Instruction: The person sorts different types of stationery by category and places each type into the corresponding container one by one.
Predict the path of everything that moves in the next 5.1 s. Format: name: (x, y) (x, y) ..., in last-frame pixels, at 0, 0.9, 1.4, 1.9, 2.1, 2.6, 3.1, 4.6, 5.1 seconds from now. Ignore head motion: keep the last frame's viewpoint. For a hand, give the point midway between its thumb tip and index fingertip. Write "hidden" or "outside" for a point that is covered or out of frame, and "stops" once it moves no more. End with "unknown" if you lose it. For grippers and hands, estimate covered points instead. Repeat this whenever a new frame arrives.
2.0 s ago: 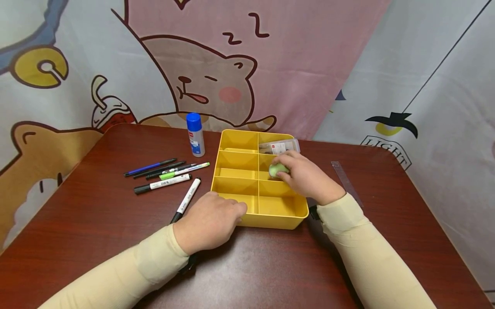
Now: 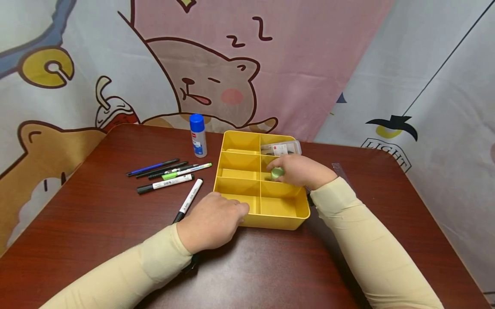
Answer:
right hand: (273, 176) (305, 155) (318, 170) (316, 189) (317, 195) (319, 196) (321, 196) stops

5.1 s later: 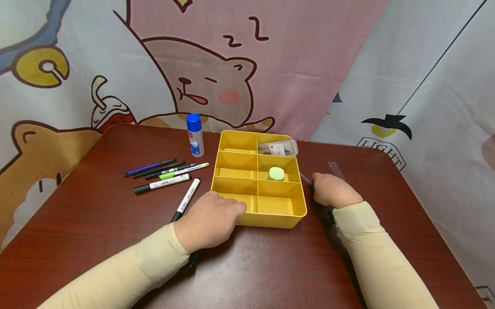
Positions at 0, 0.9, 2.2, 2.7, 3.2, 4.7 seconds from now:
clear plastic ruler: (315, 189) (314, 187) (314, 184) (313, 181) (310, 175) (309, 159)
right hand: (320, 192) (320, 191) (318, 186) (316, 179) (315, 173) (314, 164)

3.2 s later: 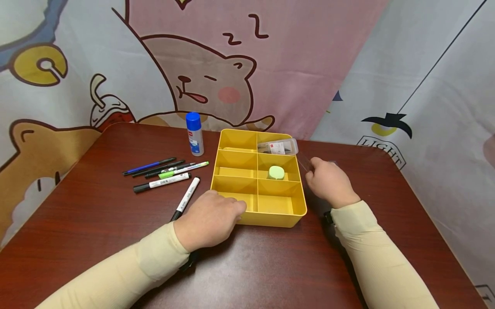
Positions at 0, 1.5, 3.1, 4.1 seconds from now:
clear plastic ruler: (310, 174) (309, 158) stops
right hand: (315, 172) (314, 163) (312, 162) (310, 160)

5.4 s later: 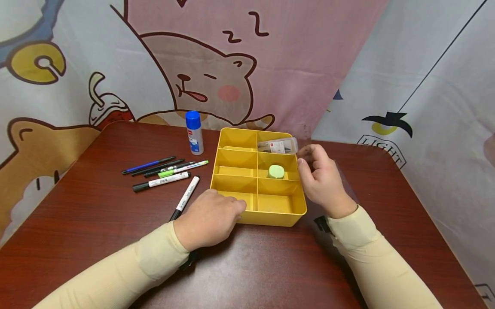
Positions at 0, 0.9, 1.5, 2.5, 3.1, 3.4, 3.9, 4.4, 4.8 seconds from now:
clear plastic ruler: (305, 157) (296, 163) (291, 167) (286, 174) (285, 174) (284, 174) (283, 174) stops
right hand: (302, 157) (293, 159) (288, 164) (283, 173) (282, 174) stops

